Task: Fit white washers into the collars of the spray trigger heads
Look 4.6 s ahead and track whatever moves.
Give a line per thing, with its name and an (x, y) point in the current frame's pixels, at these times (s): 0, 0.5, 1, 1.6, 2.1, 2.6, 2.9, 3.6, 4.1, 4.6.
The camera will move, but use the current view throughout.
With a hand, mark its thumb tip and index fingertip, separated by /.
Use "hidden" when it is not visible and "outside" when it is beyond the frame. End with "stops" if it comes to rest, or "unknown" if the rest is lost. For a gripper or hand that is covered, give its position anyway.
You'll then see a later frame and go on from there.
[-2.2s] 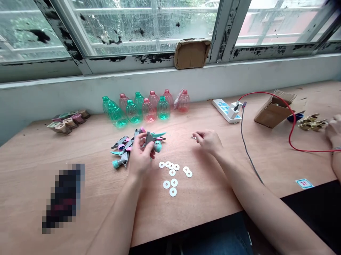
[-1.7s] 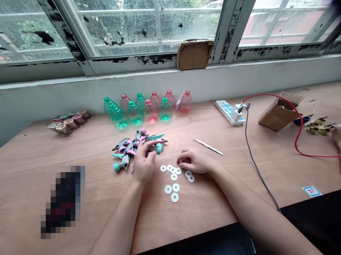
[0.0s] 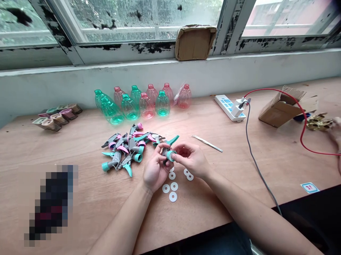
teal and grey spray trigger head: (167, 150) (166, 149) (165, 148) (165, 148) (168, 150) (189, 133) (198, 127) (201, 128) stops
teal and grey spray trigger head: (156, 138) (156, 138) (156, 138) (156, 138) (156, 138) (156, 138) (156, 138) (156, 138) (156, 141) (181, 151)
white washer: (173, 156) hidden hidden hidden (169, 153) (190, 133) (200, 128) hidden hidden hidden
left hand: (168, 160)/(167, 147) (168, 159)/(166, 147) (167, 159)/(165, 146) (170, 158)/(167, 146) (167, 159)/(166, 147) (161, 149)/(158, 136) (155, 147)/(155, 141) (150, 148)/(154, 136) (157, 146)/(158, 142) (177, 152)/(176, 146)
right hand: (171, 157)/(172, 153) (173, 156)/(169, 156) (174, 155)/(170, 155) (174, 154)/(169, 154) (170, 162)/(169, 146) (188, 139)/(187, 132) (195, 135)/(199, 121) (191, 144)/(189, 141) (188, 169)/(185, 170) (175, 155)/(173, 147)

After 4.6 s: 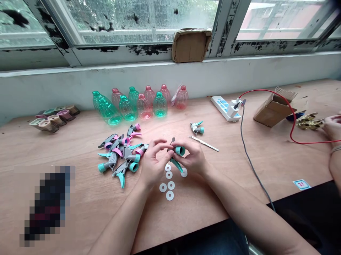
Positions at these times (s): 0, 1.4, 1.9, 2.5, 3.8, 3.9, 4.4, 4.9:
teal and grey spray trigger head: (176, 151) (166, 154) (165, 155) (165, 154) (172, 149) (178, 140) (181, 135) (176, 126)
pink and grey spray trigger head: (141, 149) (141, 149) (141, 149) (141, 149) (141, 149) (141, 149) (141, 149) (150, 147)
white washer: hidden (172, 152) (171, 152) hidden (178, 147) (183, 139) hidden hidden
left hand: (173, 152)/(172, 146) (164, 147)/(167, 145) (163, 146)/(167, 144) (165, 146)/(167, 145) (164, 146)/(166, 139) (163, 146)/(164, 139) (151, 151)/(149, 142) (152, 151)/(152, 142)
right hand: (171, 155)/(169, 147) (173, 153)/(174, 152) (174, 154)/(169, 152) (175, 153)/(170, 152) (174, 152)/(174, 143) (178, 144)/(180, 137) (184, 143)/(185, 140) (183, 173)/(177, 168)

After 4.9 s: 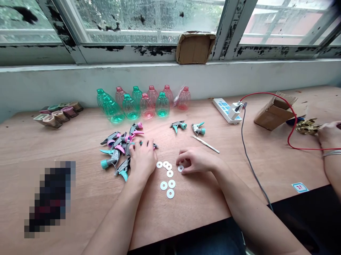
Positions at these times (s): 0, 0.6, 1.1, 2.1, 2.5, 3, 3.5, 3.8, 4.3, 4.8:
pink and grey spray trigger head: (152, 145) (155, 135) (169, 147) (171, 148) (171, 146) (170, 146) (170, 145) (170, 149) (189, 137) (188, 135)
teal and grey spray trigger head: (133, 149) (133, 149) (133, 149) (133, 149) (133, 149) (133, 149) (133, 149) (133, 149) (133, 149) (132, 141)
white washer: (181, 169) (178, 157) (178, 147) hidden hidden hidden (177, 146) hidden hidden hidden
left hand: (154, 150)/(154, 141) (150, 136)/(146, 126) (170, 148)/(164, 146) (172, 150)/(170, 144) (172, 149)/(168, 143) (173, 149)/(168, 143) (171, 148)/(167, 141) (170, 148)/(167, 143) (135, 143)/(133, 139) (132, 142)/(129, 130)
right hand: (183, 171)/(178, 167) (175, 161)/(175, 158) (177, 151)/(180, 148) (180, 149)/(177, 149) (180, 148)/(176, 148) (180, 148)/(176, 148) (182, 150)/(180, 145) (176, 155)/(174, 143) (184, 141)/(188, 137) (169, 169)/(169, 165)

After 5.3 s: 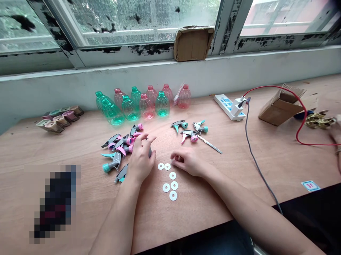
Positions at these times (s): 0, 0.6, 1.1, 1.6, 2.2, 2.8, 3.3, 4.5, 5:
teal and grey spray trigger head: (149, 151) (157, 140) (168, 146) (168, 147) (167, 145) (165, 145) (166, 145) (172, 136) (172, 136)
teal and grey spray trigger head: (123, 174) (123, 174) (123, 174) (123, 174) (123, 174) (123, 174) (123, 174) (138, 166) (148, 151)
white washer: (173, 162) (177, 149) (173, 153) (172, 153) (171, 151) (171, 150) hidden hidden hidden
left hand: (152, 150)/(156, 137) (156, 143)/(153, 135) (165, 148)/(166, 140) (166, 148)/(168, 140) (167, 147)/(164, 140) (165, 146)/(163, 139) (165, 147)/(162, 139) (146, 161)/(139, 164) (151, 138)/(148, 142)
right hand: (174, 163)/(173, 162) (176, 149)/(175, 149) (174, 154)/(176, 152) (175, 155)/(174, 152) (177, 152)/(173, 152) (177, 154)/(176, 147) (172, 157)/(170, 146) (168, 169)/(166, 163) (168, 170)/(165, 164)

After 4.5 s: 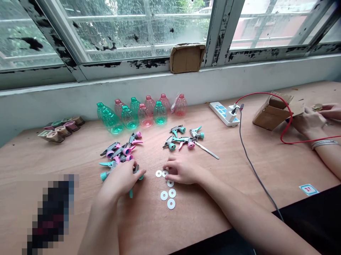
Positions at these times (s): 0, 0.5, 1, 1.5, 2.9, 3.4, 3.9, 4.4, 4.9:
teal and grey spray trigger head: (136, 175) (145, 159) (145, 160) (157, 167) (160, 166) (161, 163) stops
white washer: (165, 174) (165, 174) (168, 170) (164, 162) hidden hidden hidden hidden hidden
left hand: (145, 170)/(138, 172) (149, 146)/(147, 150) (144, 146)/(149, 149) (159, 152)/(161, 151) (163, 152)/(163, 151) stops
right hand: (166, 177)/(164, 170) (167, 178)/(163, 172) (168, 172)/(169, 171) (166, 165)/(167, 161) (167, 162)/(164, 162) stops

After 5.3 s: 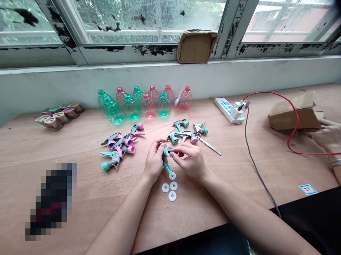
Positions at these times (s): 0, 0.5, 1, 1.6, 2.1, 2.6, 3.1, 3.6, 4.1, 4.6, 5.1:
teal and grey spray trigger head: (166, 156) (167, 156) (167, 155) (168, 154) (166, 153) (170, 153) (175, 150) (183, 139) (185, 137) stops
pink and grey spray trigger head: (126, 149) (126, 149) (126, 149) (126, 149) (126, 149) (126, 149) (126, 149) (126, 149) (133, 150) (141, 151) (151, 153)
left hand: (166, 143)/(166, 142) (165, 146)/(166, 142) (166, 146)/(166, 142) (166, 149)/(167, 143) (162, 144)/(163, 140) (165, 144)/(167, 140) (161, 145)/(161, 143) (158, 146)/(158, 146) (141, 145)/(138, 136) (139, 144)/(143, 140) (151, 141)/(148, 135)
right hand: (172, 153)/(169, 154) (173, 153)/(171, 155) (172, 153)/(170, 155) (170, 154)/(169, 154) (172, 153)/(173, 152) (171, 156)/(169, 147) (180, 151)/(182, 145) (188, 140)/(190, 138) (187, 140)/(189, 145) (181, 149)/(185, 154) (163, 169)/(162, 156)

